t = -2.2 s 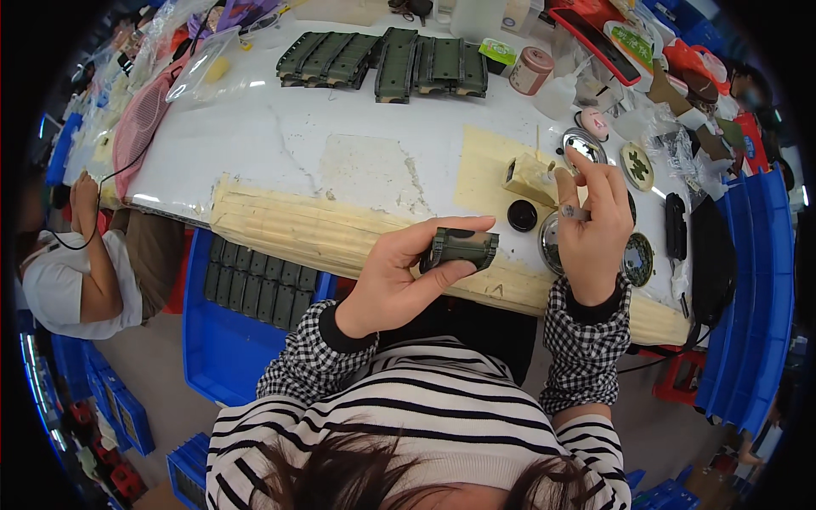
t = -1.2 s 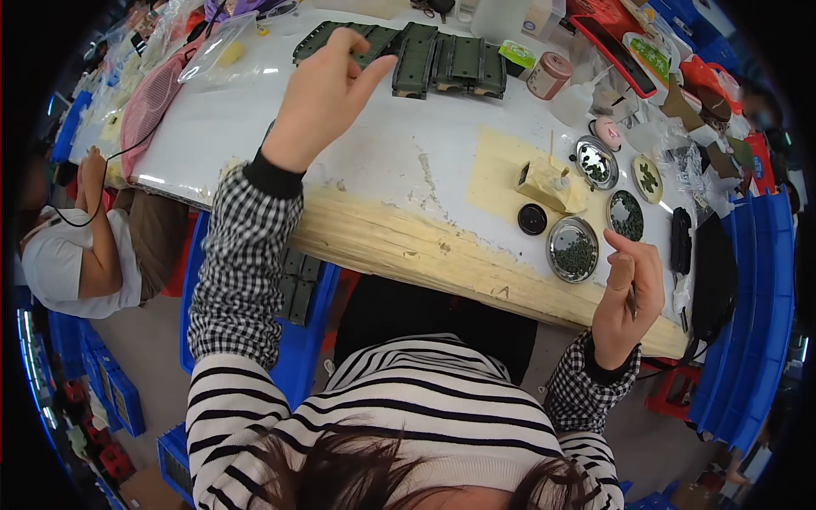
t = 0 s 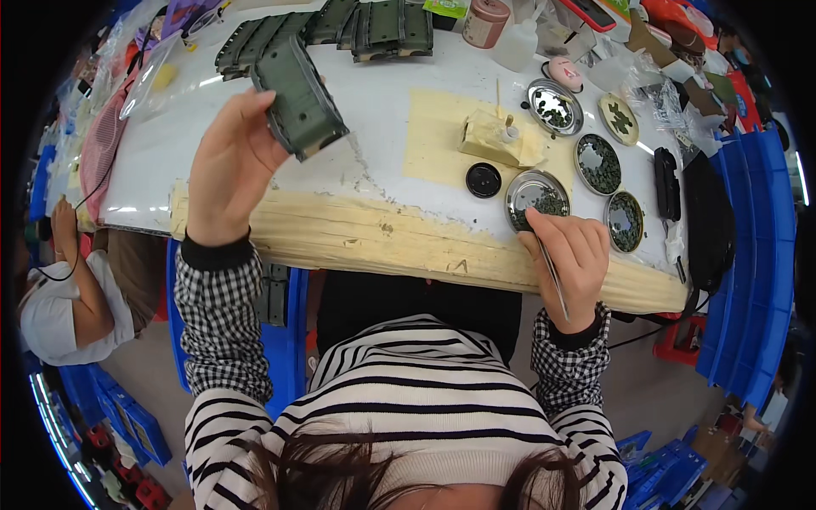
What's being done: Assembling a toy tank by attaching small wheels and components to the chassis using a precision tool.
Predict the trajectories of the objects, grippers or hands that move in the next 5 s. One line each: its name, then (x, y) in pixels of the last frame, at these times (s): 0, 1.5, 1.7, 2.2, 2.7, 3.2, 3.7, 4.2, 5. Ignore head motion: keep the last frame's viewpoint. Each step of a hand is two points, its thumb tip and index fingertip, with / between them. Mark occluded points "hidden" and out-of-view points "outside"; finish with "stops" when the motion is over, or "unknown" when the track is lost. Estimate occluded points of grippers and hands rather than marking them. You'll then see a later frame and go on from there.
green camouflage toy tank chassis: (300, 98) (429, 234) (429, 233) (457, 250) (453, 250) (453, 248) (402, 212) (382, 220) (390, 214)
metal tweezers: (551, 265) (546, 268) (550, 270) (536, 265) (536, 267) (535, 273) (551, 213) (556, 213) (536, 267)
left hand: (255, 97)/(293, 78) (421, 212)/(432, 227) (422, 211)/(432, 226) (437, 204)/(456, 235) (438, 211)/(453, 239) (438, 210)/(453, 237) (412, 223)/(395, 158) (393, 214)/(391, 175) (392, 197)/(399, 172)
right hand: (528, 236)/(536, 212) (524, 236)/(528, 207) (526, 235)/(530, 207) (488, 264)/(481, 237) (484, 261)/(476, 240) (479, 264)/(473, 241) (512, 194)/(506, 186) (517, 196)/(508, 185) (484, 252)/(471, 235)

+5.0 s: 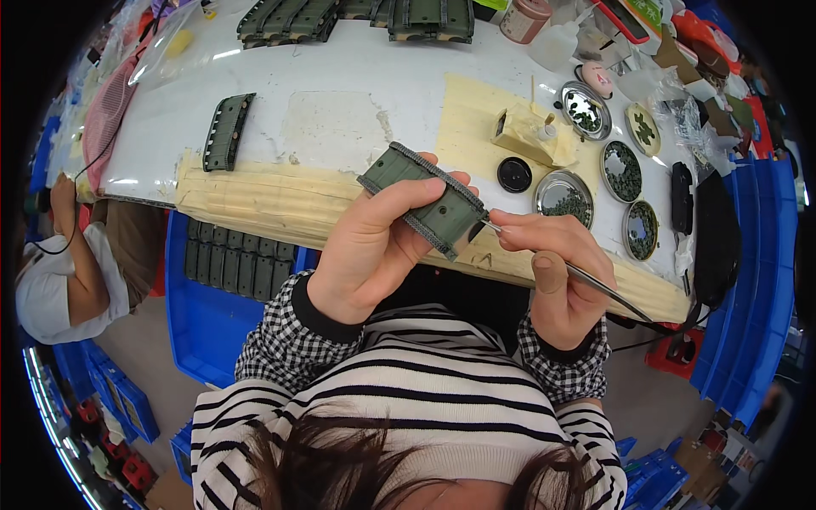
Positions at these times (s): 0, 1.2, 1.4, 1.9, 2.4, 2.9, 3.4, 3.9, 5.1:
green camouflage toy tank chassis: (422, 200) (428, 211) (430, 212) (427, 210) (424, 207) (449, 211) (487, 233) (485, 237) (457, 211)
metal tweezers: (570, 269) (555, 306) (556, 307) (556, 307) (624, 256) (605, 237) (566, 289) (574, 272) (602, 231)
right hand: (520, 249)/(509, 231) (505, 276)/(504, 250) (509, 275)/(505, 251) (508, 275)/(506, 253) (600, 224)/(588, 211) (574, 214)/(575, 208) (505, 272)/(517, 231) (520, 254)/(521, 225) (564, 204)/(549, 193)

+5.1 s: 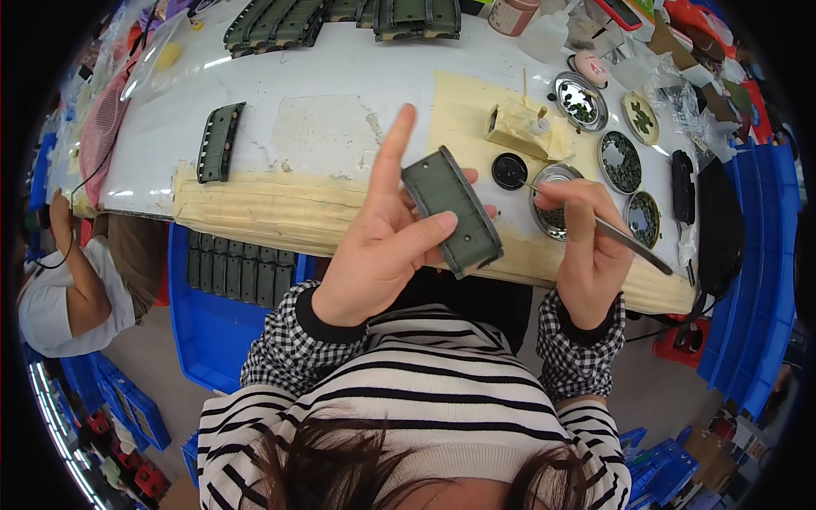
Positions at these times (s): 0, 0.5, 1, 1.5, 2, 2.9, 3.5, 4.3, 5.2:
green camouflage toy tank chassis: (451, 212) (429, 188) (431, 180) (429, 183) (423, 181) (419, 180) (424, 180) (442, 128) (452, 169)
metal tweezers: (600, 226) (574, 197) (557, 269) (554, 271) (559, 258) (547, 261) (551, 276) (594, 294) (602, 304)
left hand: (449, 214)/(403, 120) (423, 184)/(377, 116) (412, 167)/(389, 117) (411, 172)/(384, 119) (418, 179)/(373, 112) (416, 175)/(372, 116) (415, 171)/(378, 112) (377, 93)/(440, 105) (405, 132)/(424, 111)
right hand: (560, 200)/(545, 189) (535, 178)/(528, 173) (504, 249)/(492, 233) (498, 251)/(487, 235) (502, 242)/(487, 230) (490, 241)/(478, 230) (489, 255)/(487, 235) (579, 292)/(550, 240) (554, 278)/(549, 226)

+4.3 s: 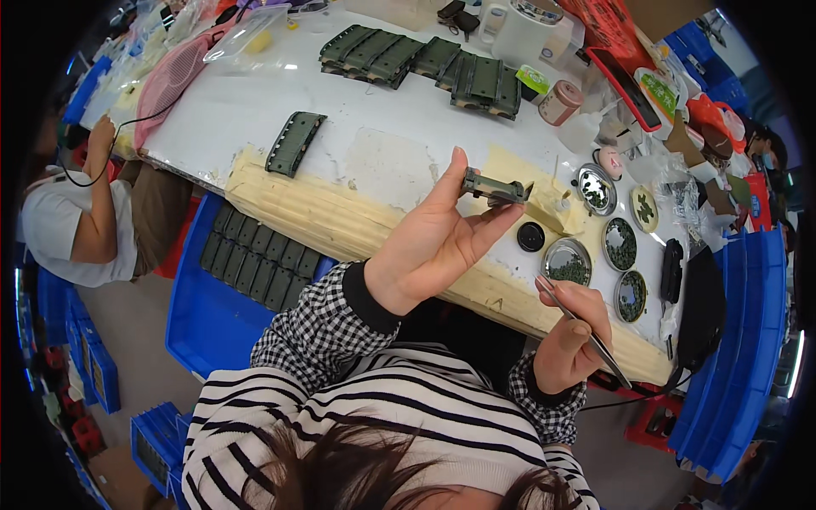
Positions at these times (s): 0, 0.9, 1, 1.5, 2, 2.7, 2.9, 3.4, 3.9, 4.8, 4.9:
green camouflage toy tank chassis: (492, 190) (493, 223) (488, 227) (487, 231) (489, 239) (492, 239) (492, 239) (493, 239) (507, 229) stops
metal tweezers: (587, 331) (593, 333) (581, 333) (568, 338) (563, 346) (570, 344) (573, 344) (572, 345) (569, 339) (554, 336) (553, 335)
left hand: (453, 150)/(493, 172) (468, 186)/(481, 174) (469, 198)/(476, 172) (475, 206)/(474, 173) (473, 214)/(487, 186) (475, 214)/(488, 185) (475, 215)/(487, 184) (474, 215)/(488, 188) (467, 177)/(499, 205) stops
right hand: (576, 327)/(558, 289) (560, 309)/(562, 273) (549, 313)/(549, 278) (548, 320)/(540, 284) (516, 329)/(530, 296) (528, 318)/(538, 293) (530, 315)/(538, 293) (534, 312)/(539, 291) (517, 330)/(543, 284) (513, 305)/(531, 264) (512, 304)/(531, 265)

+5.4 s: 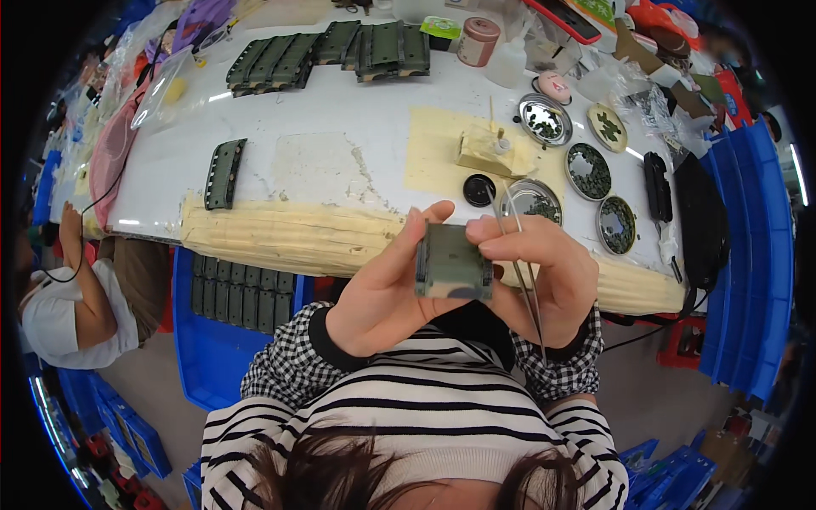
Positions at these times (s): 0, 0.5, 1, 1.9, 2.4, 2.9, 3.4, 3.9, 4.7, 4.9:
green camouflage toy tank chassis: (454, 261) (445, 354) (428, 248) (429, 255) (441, 275) stops
metal tweezers: (524, 270) (594, 275) (602, 176) (631, 218) (521, 279) (528, 271) (509, 302) (622, 243) (632, 231) (632, 230)
left hand: (380, 208)/(454, 209) (421, 363)/(463, 334) (436, 251)/(438, 217) (433, 259)/(433, 210) (447, 261)/(457, 257) (439, 274)/(415, 180) (441, 278)/(412, 181) (442, 269)/(441, 199) (443, 268)/(446, 214) (441, 268)/(451, 255)
right hand: (474, 270)/(486, 240) (561, 274)/(544, 229) (581, 172)/(583, 166) (596, 200)/(596, 185) (465, 261)/(467, 248) (481, 239)/(482, 224) (492, 262)/(477, 234) (601, 226)/(604, 219) (625, 226)/(623, 215) (636, 225)/(630, 211)

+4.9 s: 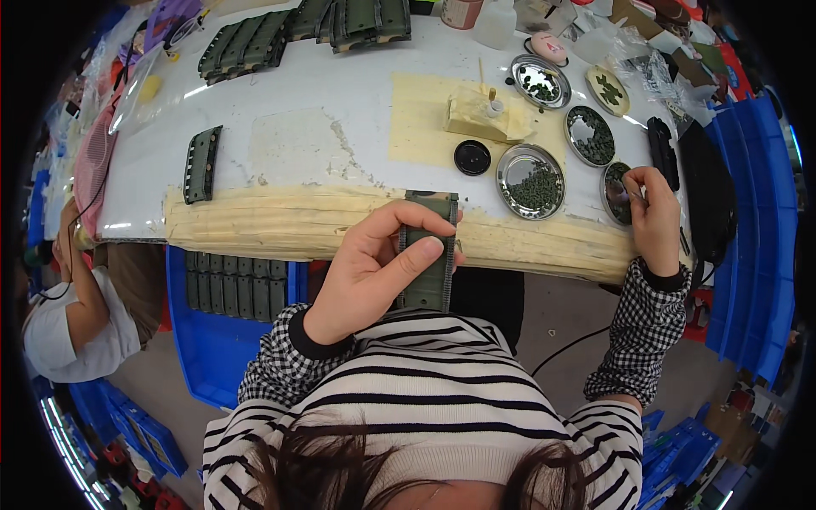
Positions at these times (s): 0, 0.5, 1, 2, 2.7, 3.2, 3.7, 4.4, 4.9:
green camouflage toy tank chassis: (427, 250) (444, 250) (424, 240) (432, 246) (438, 241) (415, 217) (421, 234) (424, 242) (409, 206)
metal tweezers: (636, 198) (564, 275) (508, 285) (498, 278) (498, 288) (556, 131) (592, 186) (560, 185) (555, 182)
left hand: (432, 245)/(442, 230) (452, 239)/(462, 243) (429, 229)/(441, 234) (444, 259)/(397, 147) (434, 259)/(401, 154) (400, 175)/(430, 156) (397, 175)/(451, 171) (400, 184)/(455, 178) (383, 176)/(414, 143)
right hand: (641, 193)/(634, 177) (494, 240)/(496, 224) (451, 237)/(455, 224) (468, 219)/(462, 195) (459, 222)/(450, 204) (531, 122)/(522, 90) (531, 127)/(525, 116) (517, 134)/(491, 135) (521, 109)/(520, 94)

